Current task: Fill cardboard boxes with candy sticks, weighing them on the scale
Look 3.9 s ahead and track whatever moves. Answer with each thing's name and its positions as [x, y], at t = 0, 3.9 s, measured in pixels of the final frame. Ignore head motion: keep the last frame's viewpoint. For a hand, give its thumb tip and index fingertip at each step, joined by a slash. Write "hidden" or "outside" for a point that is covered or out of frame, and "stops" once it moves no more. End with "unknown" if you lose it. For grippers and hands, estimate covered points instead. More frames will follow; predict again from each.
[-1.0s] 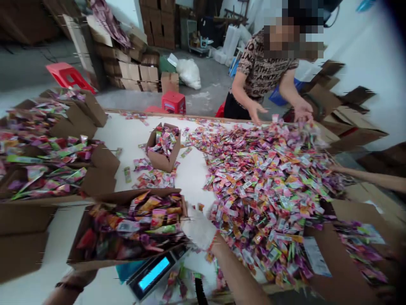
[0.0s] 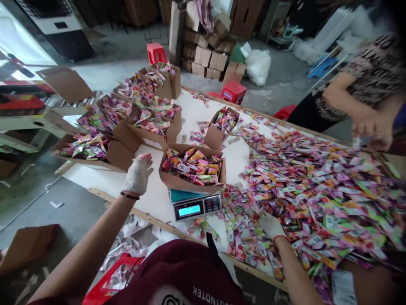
right hand: [262, 219]/[257, 217] [230, 162]/[235, 150]

